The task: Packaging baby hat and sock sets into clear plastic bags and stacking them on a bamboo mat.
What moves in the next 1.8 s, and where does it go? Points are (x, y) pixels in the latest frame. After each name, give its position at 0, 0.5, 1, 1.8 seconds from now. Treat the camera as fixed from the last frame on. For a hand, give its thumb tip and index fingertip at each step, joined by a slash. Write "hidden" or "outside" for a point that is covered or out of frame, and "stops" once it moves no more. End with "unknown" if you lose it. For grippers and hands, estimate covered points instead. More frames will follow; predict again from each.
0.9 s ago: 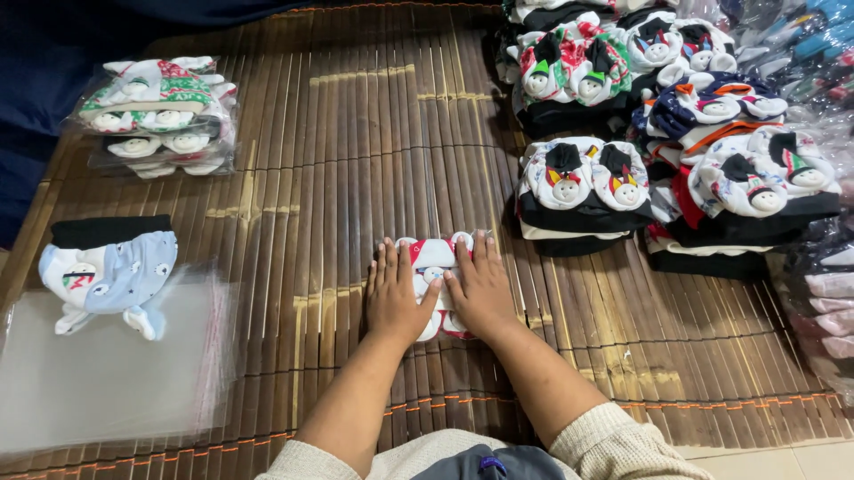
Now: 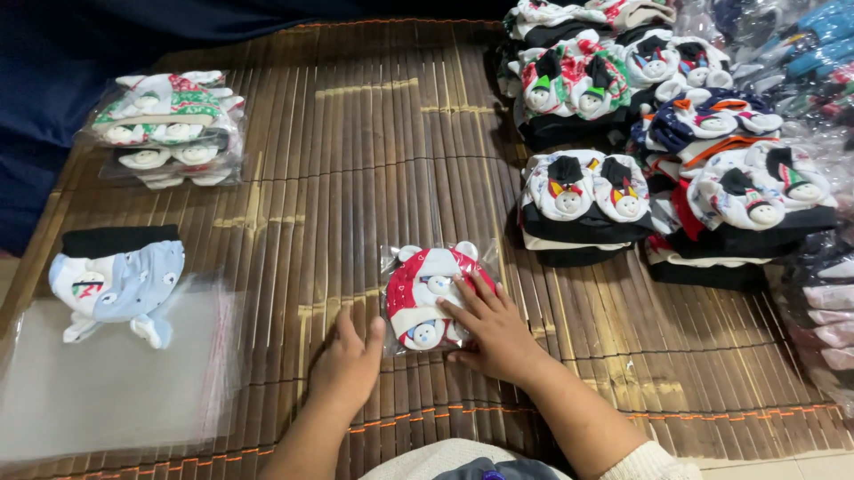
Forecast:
left hand: (373, 323)/(345, 306) (378, 323)/(361, 307) (374, 304)/(403, 295) (396, 317)/(396, 293)
right hand: (454, 360)/(441, 300) (458, 350)/(448, 298) (465, 344)/(457, 301) (449, 369)/(437, 320)

